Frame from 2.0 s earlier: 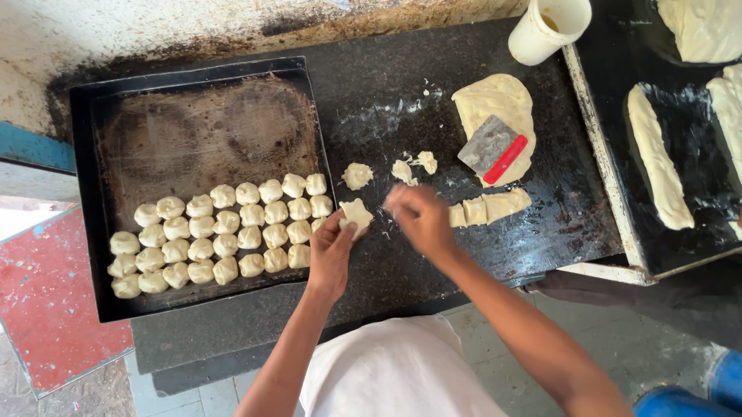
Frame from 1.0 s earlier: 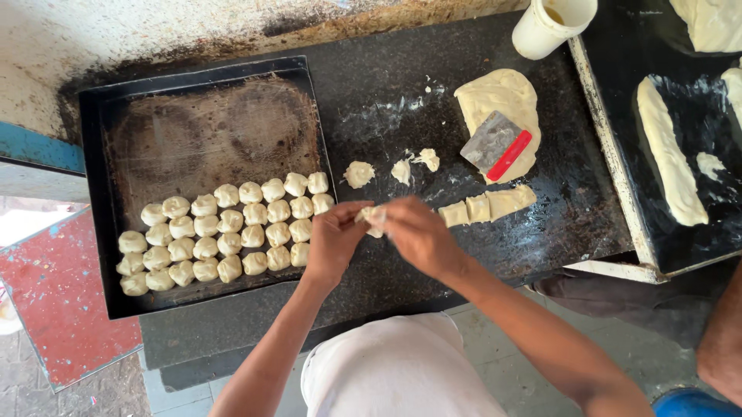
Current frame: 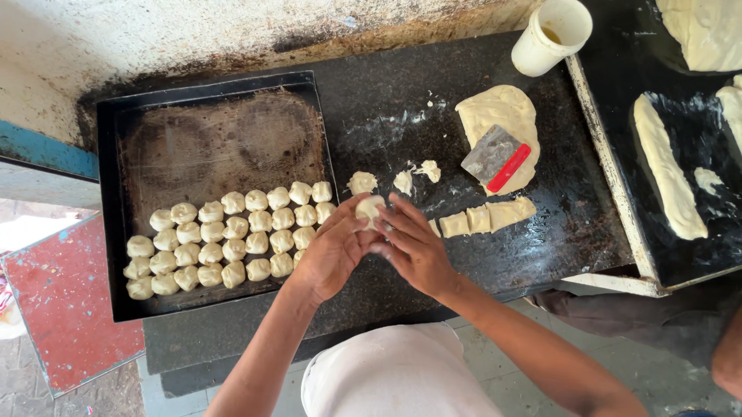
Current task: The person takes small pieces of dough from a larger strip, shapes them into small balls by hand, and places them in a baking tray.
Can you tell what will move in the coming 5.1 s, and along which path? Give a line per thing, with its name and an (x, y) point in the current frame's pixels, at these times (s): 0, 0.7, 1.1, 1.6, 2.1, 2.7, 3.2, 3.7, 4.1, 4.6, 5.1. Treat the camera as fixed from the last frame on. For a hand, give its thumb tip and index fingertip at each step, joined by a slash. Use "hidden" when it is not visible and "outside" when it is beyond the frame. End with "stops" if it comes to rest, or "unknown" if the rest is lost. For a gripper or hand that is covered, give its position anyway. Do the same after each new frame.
small dough piece: (370, 210) (359, 226) (285, 224) (205, 222) (135, 220) stops
small dough piece: (432, 228) (432, 228) (432, 228) (426, 232) (343, 231) (342, 224) (364, 223) (368, 228) (360, 212) (371, 198) (358, 194)
left hand: (364, 221)/(368, 195) (360, 230)/(364, 203) (147, 217)/(154, 201) (169, 218)/(133, 188) (347, 233)/(349, 214) (344, 221)/(346, 214) (362, 225)/(364, 209) (362, 244)/(349, 201) (351, 221)/(360, 207) (365, 210)/(356, 204) (353, 207)/(345, 189)
right hand: (379, 248)/(374, 227) (384, 204)/(360, 197) (440, 218)/(431, 212) (431, 234)/(439, 220) (394, 245)/(400, 223) (389, 185)/(387, 184) (382, 209)/(386, 210) (374, 224)/(367, 214) (372, 235)/(357, 225) (380, 202)/(368, 192) (374, 225)/(370, 217)

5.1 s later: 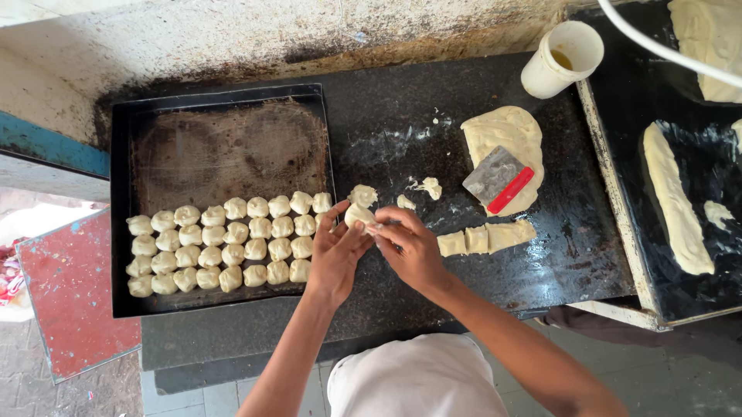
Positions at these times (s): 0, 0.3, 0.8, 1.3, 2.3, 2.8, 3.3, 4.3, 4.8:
small dough piece: (359, 215) (337, 220) (359, 228) (320, 185) (328, 186) stops
small dough piece: (451, 243) (451, 243) (451, 243) (451, 243) (391, 243) (370, 232) (382, 245) (381, 246) (371, 236)
left hand: (356, 226)/(349, 207) (335, 220)/(333, 200) (354, 239)/(361, 213) (293, 181)/(276, 161) (380, 242)/(386, 226) (366, 237)/(363, 212) (380, 243)/(385, 226) (382, 258)/(382, 234) (367, 245)/(370, 221)
right hand: (375, 245)/(371, 237) (393, 253)/(397, 221) (362, 224)/(356, 201) (326, 189)/(308, 175) (414, 235)/(409, 210) (439, 243)/(450, 234) (402, 248)/(399, 236) (390, 231)/(387, 228) (382, 261)/(375, 254)

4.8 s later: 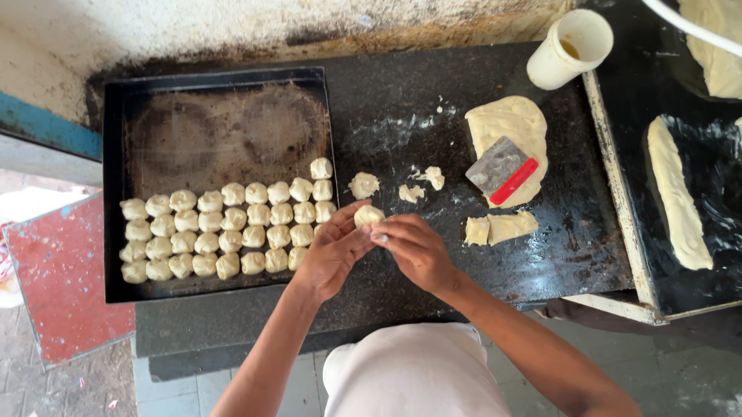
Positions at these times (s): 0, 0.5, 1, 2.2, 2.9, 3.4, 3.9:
small dough piece: (369, 217) (379, 216) (296, 170) (303, 168) stops
small dough piece: (477, 231) (477, 231) (477, 231) (403, 236) (395, 231) (386, 233) (370, 203)
left hand: (363, 228)/(366, 204) (381, 235)/(388, 208) (299, 171)/(298, 152) (394, 252)/(400, 230) (391, 245)/(393, 219) (376, 238)/(386, 224) (363, 210)/(361, 202)
right hand: (379, 245)/(372, 237) (386, 220)/(375, 196) (434, 230)/(431, 218) (415, 227)/(410, 209) (399, 231)/(394, 201) (387, 242)/(383, 224) (391, 254)/(399, 252)

